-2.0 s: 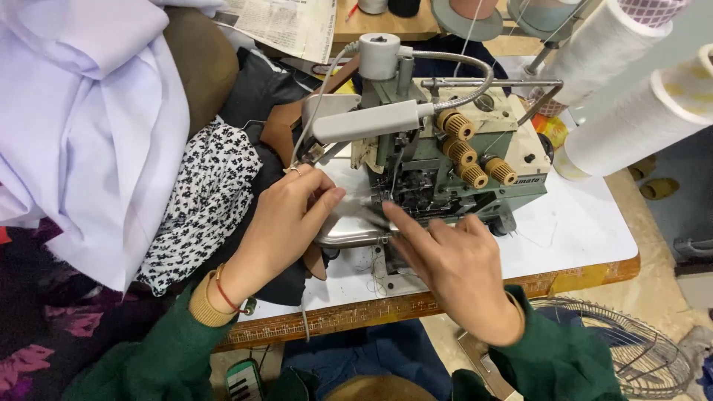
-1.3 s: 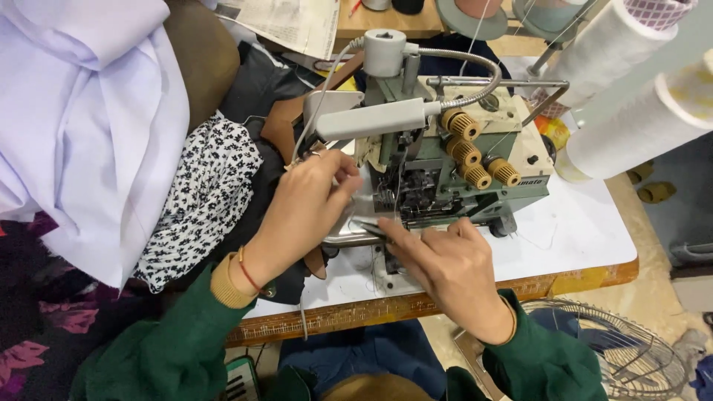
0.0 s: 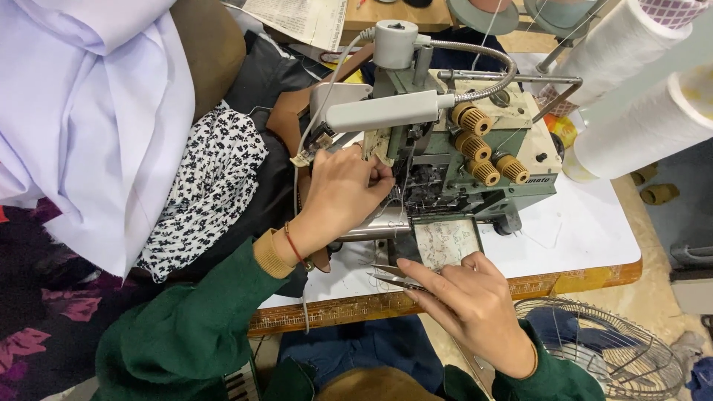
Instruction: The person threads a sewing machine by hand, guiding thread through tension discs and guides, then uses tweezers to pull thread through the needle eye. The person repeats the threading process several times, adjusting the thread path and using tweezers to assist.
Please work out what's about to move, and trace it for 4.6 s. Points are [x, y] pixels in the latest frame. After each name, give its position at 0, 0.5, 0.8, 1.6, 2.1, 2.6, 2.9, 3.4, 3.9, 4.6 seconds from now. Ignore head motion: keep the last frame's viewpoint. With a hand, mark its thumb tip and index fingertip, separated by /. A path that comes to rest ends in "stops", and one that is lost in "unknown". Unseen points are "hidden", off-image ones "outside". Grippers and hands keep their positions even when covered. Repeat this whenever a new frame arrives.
metal thread snips: [392, 276] [391, 279] [394, 280] [392, 287] [400, 291] [399, 294] stops
white sewing thread: [392, 185] [393, 185] [375, 171] [375, 175] [328, 182] [333, 183] [380, 181] [389, 184] [388, 185] [361, 186]
left hand: [388, 175]/[375, 192] [385, 165]/[367, 184] [353, 156]/[347, 158] [364, 179]/[366, 178] [250, 185]/[266, 180] [278, 185]/[263, 155] [380, 189]/[361, 162] [346, 194]/[379, 178] [349, 182]/[381, 180] [307, 185]/[326, 192]
right hand: [413, 287]/[406, 258] [409, 290]/[404, 261] [414, 289]/[406, 261] [410, 299]/[406, 268] [417, 300]/[413, 272] [416, 305]/[410, 276] stops

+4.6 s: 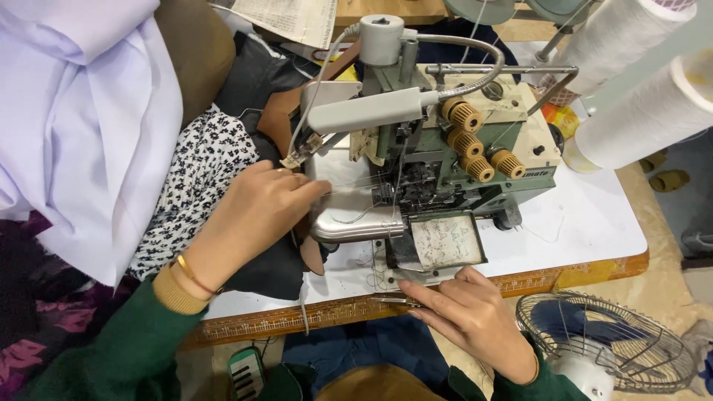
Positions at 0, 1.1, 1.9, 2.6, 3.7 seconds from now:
metal thread snips: [398, 300] [437, 316] [428, 310] [429, 307] [431, 304]
white sewing thread: [354, 187] hidden [382, 175] [386, 180] [363, 185]
right hand: [414, 308]/[406, 278] [450, 316]/[445, 279] [438, 308]/[437, 280] [437, 305]/[438, 279] [441, 303]/[443, 276]

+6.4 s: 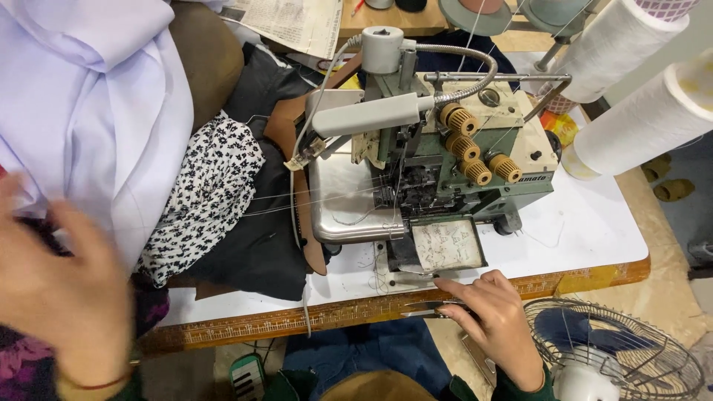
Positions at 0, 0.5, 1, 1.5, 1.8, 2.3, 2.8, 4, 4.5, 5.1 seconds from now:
metal thread snips: [428, 310] [430, 311] [428, 309] [431, 312] [431, 313] [464, 297] [574, 273] [431, 309] [411, 318] [413, 347]
white sewing thread: [278, 200] [377, 191] [386, 188] [381, 186] [377, 182] [345, 196] [349, 196] [357, 195] [367, 202] [382, 228]
left hand: [78, 200]/[59, 185] [367, 185]/[353, 173] [360, 184]/[384, 178] [361, 178]/[363, 188] [349, 170]/[349, 184] [306, 148]/[302, 172] [305, 149]/[299, 181] [299, 153]/[298, 181] [305, 159]/[305, 150] [382, 183]/[353, 181]
right hand: [439, 308]/[439, 282] [443, 309]/[441, 284] [440, 308]/[439, 282] [442, 311]/[440, 285] [443, 313]/[441, 287] [483, 296]/[480, 277] [539, 260]/[560, 266] [401, 272]/[411, 278] [381, 287]/[386, 292] [377, 310]/[383, 312]

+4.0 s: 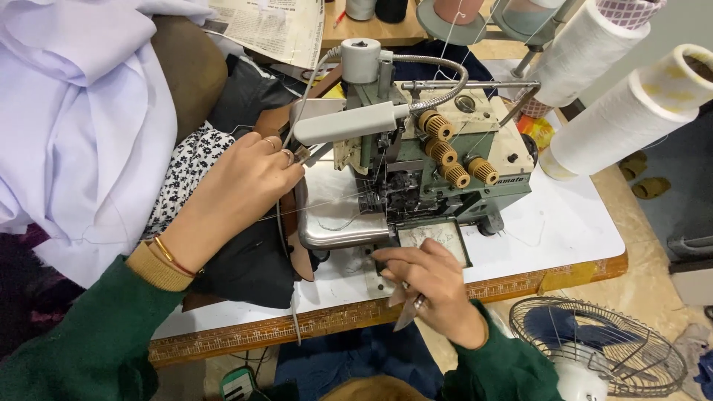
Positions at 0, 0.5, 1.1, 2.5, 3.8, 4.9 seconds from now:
metal thread snips: [410, 309] [392, 318] [393, 345] [440, 300] [511, 238] [511, 238]
white sewing thread: [336, 200] [346, 206] [362, 232] [342, 201] [323, 197] [379, 198]
left hand: [278, 161]/[277, 188] [283, 167]/[282, 158] [361, 188]/[333, 187] [321, 201]/[313, 210] [262, 215]/[260, 229] [380, 190]/[386, 180]
right hand: [381, 274]/[391, 279] [363, 290]/[368, 294] [359, 312]/[364, 314] [416, 292]/[412, 295] [382, 157]/[402, 155] [377, 228]/[379, 223]

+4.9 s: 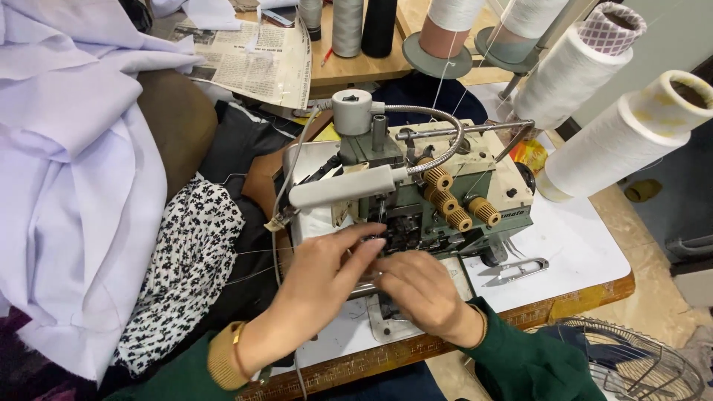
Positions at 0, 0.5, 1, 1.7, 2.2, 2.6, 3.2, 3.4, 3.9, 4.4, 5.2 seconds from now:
white sewing thread: [378, 251] [377, 234] [375, 237] [381, 245] [376, 241] [372, 246] [367, 240] [364, 238] [375, 237] [380, 248] [370, 226]
left hand: [379, 244]/[384, 229] [381, 259]/[366, 279] [383, 262]/[364, 284] [375, 277]/[371, 272] [379, 299]/[383, 293] [378, 303]/[383, 301] [360, 296]/[367, 292] [355, 295]/[364, 290] [368, 302]/[373, 300] [363, 278]/[353, 266] [354, 262]/[357, 266]
right hand: [378, 282]/[380, 276] [384, 224]/[400, 221] [372, 211]/[385, 209] [378, 273]/[384, 261] [403, 271]/[408, 254] [369, 220]/[382, 210] [378, 206]/[388, 207] [375, 215]/[382, 212] [374, 255]/[375, 250] [385, 288]/[388, 279] [389, 203]/[396, 207]

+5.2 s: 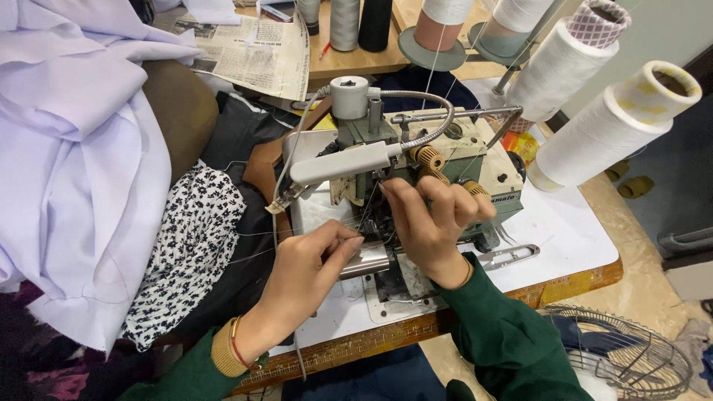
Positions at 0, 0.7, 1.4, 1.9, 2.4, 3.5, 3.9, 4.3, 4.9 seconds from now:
white sewing thread: [371, 206] [378, 218] [394, 184] [388, 187] [386, 197] [386, 209] [377, 201] [374, 196] [381, 192]
left hand: [357, 240]/[359, 244] [348, 241]/[350, 242] [376, 221]/[384, 229] [382, 223]/[380, 222] [376, 220]/[375, 221] [372, 219]/[374, 220] [372, 209]/[367, 212] [363, 211]/[363, 218] [363, 208]/[364, 223]
right hand: [389, 184]/[396, 188] [398, 211]/[402, 204] [416, 149]/[416, 163] [420, 165]/[423, 183] [406, 197]/[411, 191] [394, 231]/[398, 235] [399, 214]/[401, 206] [388, 184]/[397, 186] [391, 184]/[400, 181]

